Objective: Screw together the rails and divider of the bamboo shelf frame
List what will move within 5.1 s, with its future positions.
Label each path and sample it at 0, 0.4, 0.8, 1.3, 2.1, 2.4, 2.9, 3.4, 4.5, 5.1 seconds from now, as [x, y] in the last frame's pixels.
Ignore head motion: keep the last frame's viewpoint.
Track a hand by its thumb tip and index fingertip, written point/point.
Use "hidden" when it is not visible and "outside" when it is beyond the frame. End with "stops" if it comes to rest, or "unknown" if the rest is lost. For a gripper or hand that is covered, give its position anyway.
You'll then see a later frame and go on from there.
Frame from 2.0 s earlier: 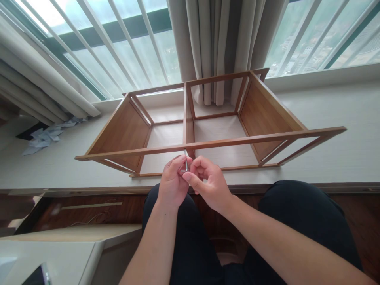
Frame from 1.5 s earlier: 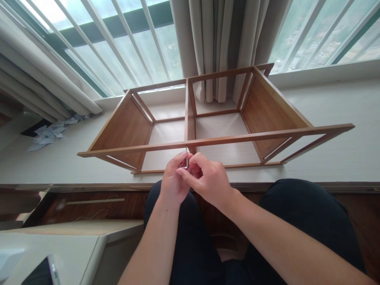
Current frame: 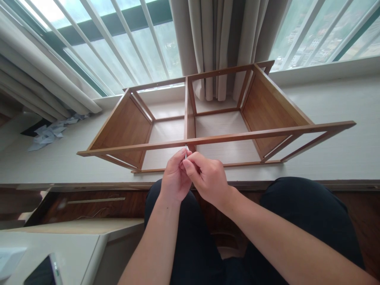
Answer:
left hand: [186, 148]/[188, 157] [187, 149]/[189, 156] [187, 148]/[191, 156] [187, 149]/[191, 156] [186, 152]/[191, 160] [186, 152]/[190, 160] [187, 152]/[187, 162] [186, 153]/[188, 160] [187, 152]/[188, 163] [187, 153]/[186, 165]
right hand: [185, 162]/[186, 171] [186, 163]/[185, 170] [186, 164]/[184, 172] [187, 162]/[182, 173] [187, 162]/[183, 174] [188, 162]/[186, 174] [188, 162]/[184, 176] [186, 169]/[189, 176] [179, 169]/[188, 173] [178, 167]/[188, 172]

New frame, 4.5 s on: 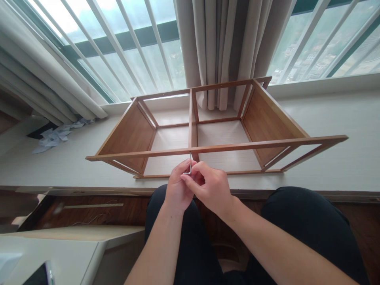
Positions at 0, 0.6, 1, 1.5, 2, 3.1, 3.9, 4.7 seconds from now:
right hand: [183, 176]/[192, 180] [183, 174]/[192, 179] [183, 174]/[190, 177] [184, 174]/[191, 177] [185, 173]/[192, 175] [192, 171]/[192, 178] [191, 167]/[185, 178] [191, 168]/[183, 181]

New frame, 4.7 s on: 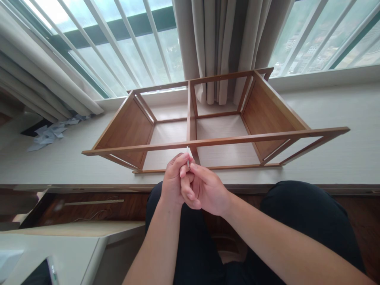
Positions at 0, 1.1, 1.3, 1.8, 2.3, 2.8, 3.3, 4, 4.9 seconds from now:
small metal hex key: [188, 158] [190, 156] [190, 156] [188, 153] [186, 150] [187, 155] [186, 154] [183, 155] [183, 152]
right hand: [189, 163]/[182, 176] [184, 164]/[195, 177] [184, 164]/[194, 176] [180, 166]/[189, 173] [182, 162]/[186, 171] [188, 159]/[188, 178] [189, 157]/[188, 177] [180, 159]/[192, 178] [183, 165]/[189, 166]

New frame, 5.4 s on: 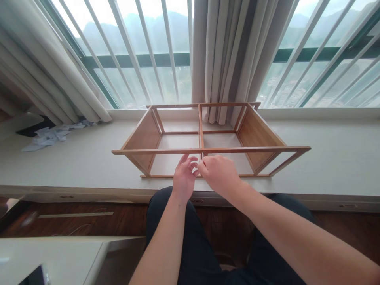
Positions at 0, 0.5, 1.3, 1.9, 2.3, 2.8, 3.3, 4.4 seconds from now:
bamboo shelf frame: [201, 138] [201, 138] [201, 138] [201, 138] [204, 139] [210, 131] [208, 118] [203, 111]
small metal hex key: [201, 156] [203, 157] [227, 198] [230, 205] hidden hidden hidden [258, 89]
left hand: [191, 161]/[190, 153] [192, 161]/[190, 153] [193, 164]/[192, 164] [204, 177]/[200, 173] [203, 178]/[201, 178] [207, 165]/[204, 168] [203, 149]/[199, 152] [199, 108]/[193, 115]

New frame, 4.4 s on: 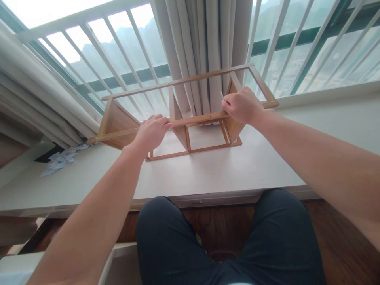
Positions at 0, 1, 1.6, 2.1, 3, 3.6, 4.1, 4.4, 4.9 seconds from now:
small metal hex key: [223, 96] [216, 92] stops
left hand: [171, 123]/[169, 129] [171, 113]/[168, 118] stops
right hand: [224, 102]/[229, 112] [218, 95]/[225, 100] stops

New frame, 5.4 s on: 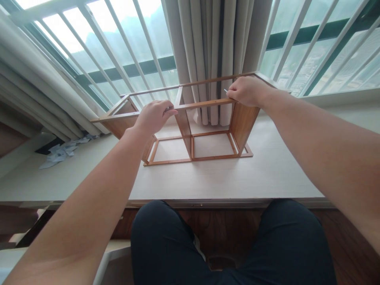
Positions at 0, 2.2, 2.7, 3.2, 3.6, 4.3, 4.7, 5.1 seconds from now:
small metal hex key: [226, 91] [220, 186] [219, 184] [218, 183] [202, 198] stops
right hand: [229, 95]/[237, 100] [220, 189]/[225, 198] [221, 189]/[224, 197] [220, 188]/[222, 196] [206, 201]/[208, 206] [205, 206]/[204, 209] [206, 206]/[206, 209] [208, 207]/[208, 210]

